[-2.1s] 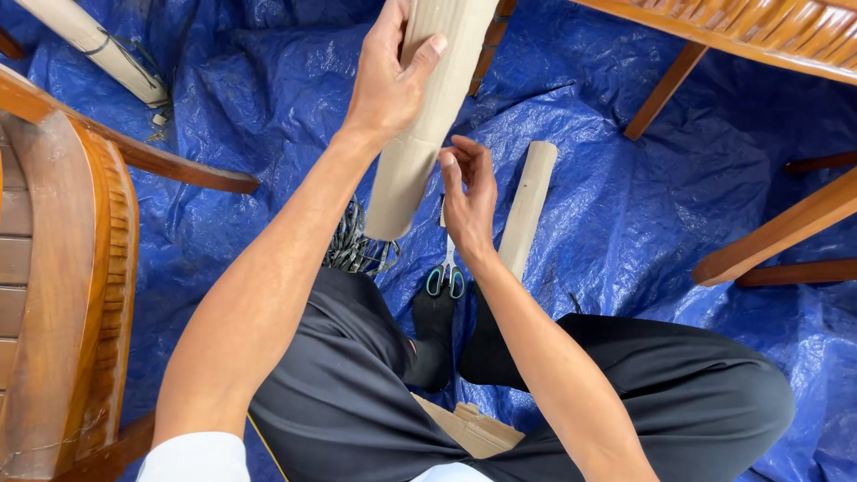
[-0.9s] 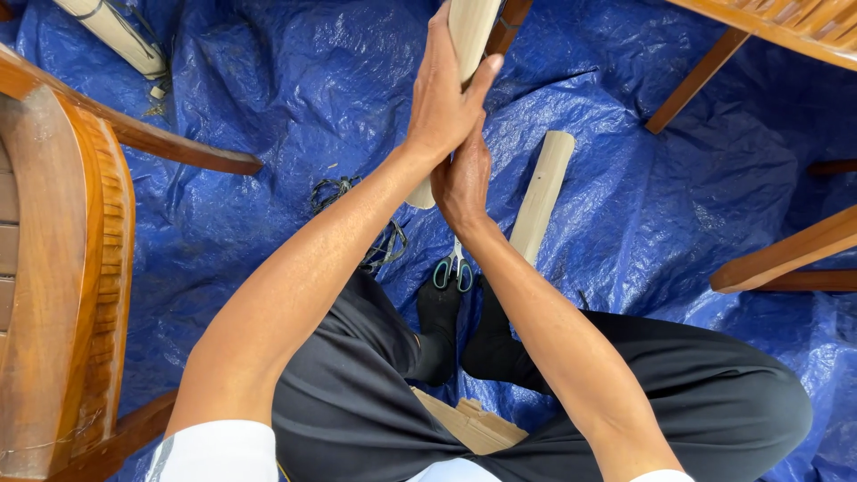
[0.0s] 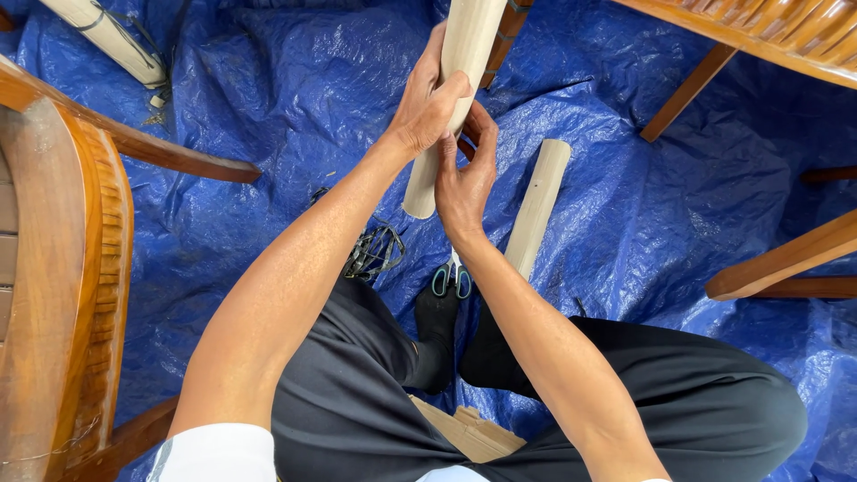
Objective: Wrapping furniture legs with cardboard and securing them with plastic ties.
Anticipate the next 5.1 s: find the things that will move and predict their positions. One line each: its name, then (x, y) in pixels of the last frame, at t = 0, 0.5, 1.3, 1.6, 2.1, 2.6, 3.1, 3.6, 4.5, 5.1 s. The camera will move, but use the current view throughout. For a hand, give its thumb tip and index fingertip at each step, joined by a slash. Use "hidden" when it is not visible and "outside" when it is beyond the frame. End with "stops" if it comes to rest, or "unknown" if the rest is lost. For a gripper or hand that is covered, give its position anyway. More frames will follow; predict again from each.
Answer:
curled cardboard strip: (455, 78) (457, 76) (463, 83) (462, 86) (458, 101) (451, 101) (448, 94) (455, 96) (454, 117) (440, 137)
bundle of dark plastic ties: (367, 246) (367, 246) (367, 246) (367, 246) (367, 246) (367, 246) (367, 246) (348, 220) (570, 250) (600, 246)
left hand: (463, 85)/(458, 16) (496, 57)/(471, 11) (504, 66)/(501, 46) (510, 65)/(502, 49) (419, 149)/(416, 170) (409, 160)/(424, 193) (482, 101)/(459, 58) (490, 102)/(469, 58) (469, 94)/(442, 37) (446, 104)/(422, 52)
right hand: (441, 131)/(467, 104) (428, 138)/(455, 106) (425, 131)/(427, 133) (426, 131)/(428, 133) (423, 131)/(428, 136) (415, 127)/(421, 134) (416, 133)/(433, 113) (359, 279)/(356, 246) (596, 230)/(600, 227) (626, 220)/(624, 220)

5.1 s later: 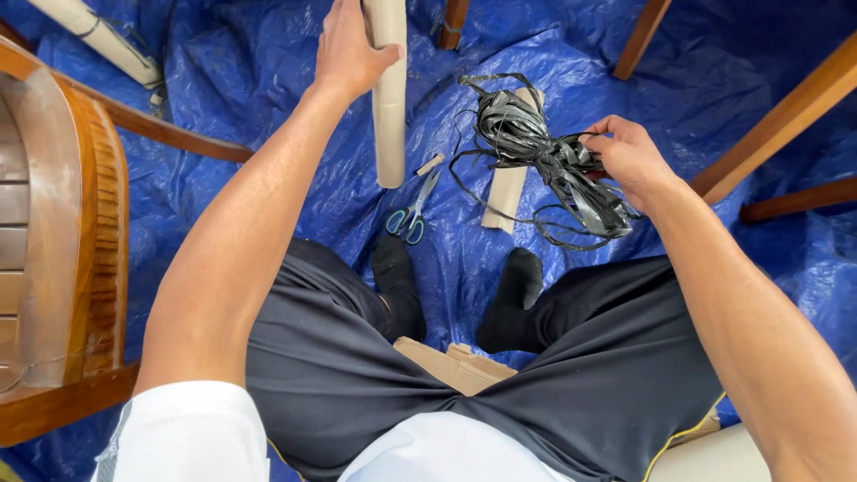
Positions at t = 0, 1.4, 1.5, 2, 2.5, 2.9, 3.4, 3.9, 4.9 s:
curled cardboard strip: (388, 74) (360, 189) (362, 198) (359, 191) stops
cardboard strip with a dark spot: (513, 163) (517, 169) (517, 178) (532, 164) (683, 135) (751, 137) (769, 129) (778, 130) (749, 146)
bundle of dark plastic ties: (549, 158) (446, 240) (446, 240) (450, 216) (504, 200) stops
left hand: (397, 50)/(367, 1) (366, 166)/(344, 139) (371, 176)/(346, 153) (464, 236)/(452, 211) (753, 149)/(733, 77) (768, 128)/(752, 108) (764, 121)/(748, 116) (785, 111)/(766, 114) (768, 152)/(767, 93)
right hand: (580, 139)/(580, 140) (510, 224)/(523, 214) (510, 223)/(534, 209) (533, 234)/(539, 234) (630, 227)/(632, 226) (704, 225)/(725, 216) (819, 137)/outside (851, 76)/outside (792, 157)/(807, 140)

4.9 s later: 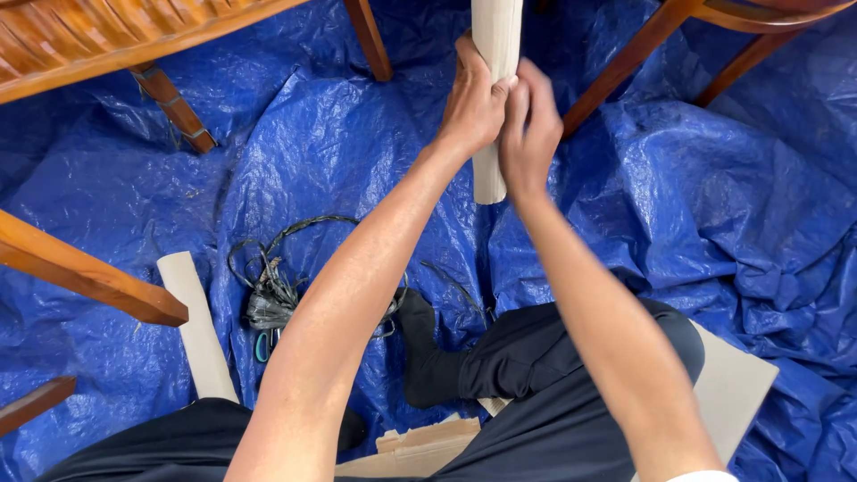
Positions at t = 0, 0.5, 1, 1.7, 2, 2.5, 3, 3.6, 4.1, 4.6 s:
cardboard strip with a dark spot: (494, 83) (499, 90) (500, 100) (174, 266) (133, 263) (99, 264) (84, 227) (66, 259) (85, 262) (85, 267)
scissors with teal and black handles: (265, 341) (265, 341) (265, 341) (265, 341) (297, 335) (340, 326) (295, 377) (326, 337) (312, 314) (311, 310)
left hand: (510, 79)/(473, 33) (513, 79)/(477, 29) (520, 88)/(470, 54) (216, 287)/(215, 266) (171, 284)/(170, 262) (140, 263)/(162, 248) (103, 221)/(119, 203) (20, 279)/(31, 249) (38, 285)/(54, 254) (38, 289)/(54, 258)
right hand: (512, 90)/(515, 66) (480, 190)/(491, 183) (390, 298)/(393, 280) (299, 350)/(296, 337) (302, 347)/(302, 322) (353, 332)/(367, 304) (332, 383)/(330, 385) (335, 371)/(349, 355) (326, 337)/(340, 328) (326, 327)/(345, 330)

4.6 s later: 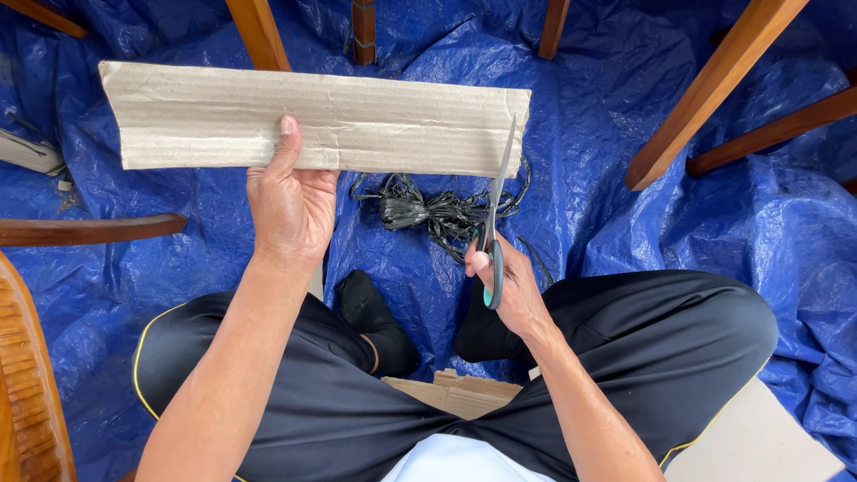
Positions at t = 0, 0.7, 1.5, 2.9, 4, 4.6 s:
cardboard strip with a dark spot: (316, 120) (317, 127) (320, 151) (282, 167) (786, 73) (767, 73)
scissors with teal and black handles: (490, 230) (492, 225) (490, 214) (420, 278) stops
left hand: (287, 123)/(293, 104) (290, 130)/(295, 110) (287, 150)/(291, 131) (314, 184)/(309, 174) (709, 111)/(692, 83) (720, 93)/(676, 52)
right hand: (476, 253)/(470, 267) (474, 247)/(474, 267) (470, 235)/(467, 252) (427, 295)/(437, 287) (654, 152)/(736, 142) (671, 123)/(739, 91)

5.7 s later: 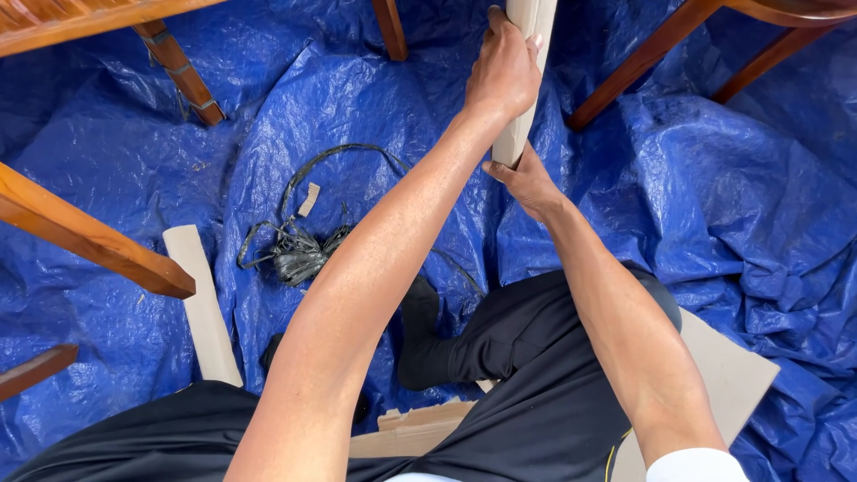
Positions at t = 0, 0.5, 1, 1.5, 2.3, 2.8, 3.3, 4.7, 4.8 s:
cardboard strip with a dark spot: (525, 60) (519, 88) (226, 293) (217, 347) (226, 332) stops
bundle of dark plastic ties: (311, 254) (311, 254) (321, 254) (327, 253) (260, 228) (252, 252) (252, 263) (249, 287) (248, 288)
left hand: (535, 38)/(491, 4) (536, 80)/(502, 56) (272, 262)/(250, 254) (284, 298)/(237, 298) (292, 223)/(295, 215) (242, 257)/(281, 241) (268, 274)/(270, 229) (298, 286)/(245, 214) (299, 287)/(248, 214)
right hand: (482, 163)/(492, 136) (487, 179)/(512, 157) (346, 276)/(338, 247) (347, 257)/(348, 244) (318, 290)/(300, 254) (292, 241)/(287, 235) (290, 252)/(281, 240) (272, 243)/(277, 238) (279, 232)/(286, 229)

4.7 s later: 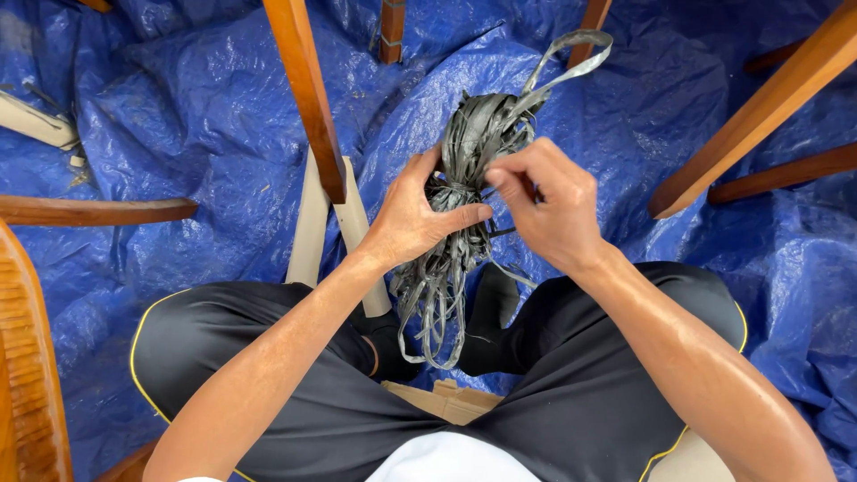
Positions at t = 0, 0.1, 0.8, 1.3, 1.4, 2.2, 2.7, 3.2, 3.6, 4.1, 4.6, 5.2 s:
scissors with teal and black handles: hidden hidden hidden hidden hidden hidden hidden hidden hidden (423, 326) (393, 345) (425, 296)
bundle of dark plastic ties: (459, 198) (457, 199) (468, 203) (478, 208) (475, 206) (468, 192) (466, 198) (396, 159) (391, 150) (387, 143) (384, 133) (406, 154)
left hand: (491, 216)/(462, 140) (490, 217)/(463, 142) (487, 218)/(470, 153) (483, 211)/(483, 173) (480, 209)/(479, 173) (467, 194)/(462, 168) (468, 195)/(464, 172) (407, 173)/(385, 123) (402, 162)/(368, 108) (399, 153)/(358, 102) (399, 145)/(356, 92) (418, 184)/(389, 104)
right hand: (493, 171)/(501, 168) (502, 164)/(510, 164) (581, 110)/(592, 129) (738, 76)/(712, 100) (723, 78)/(699, 92) (505, 180)/(518, 172) (527, 154)/(546, 149) (426, 274)/(431, 270) (446, 313)/(459, 296) (430, 323)/(441, 323) (468, 382)/(454, 341) (464, 311)/(473, 316)

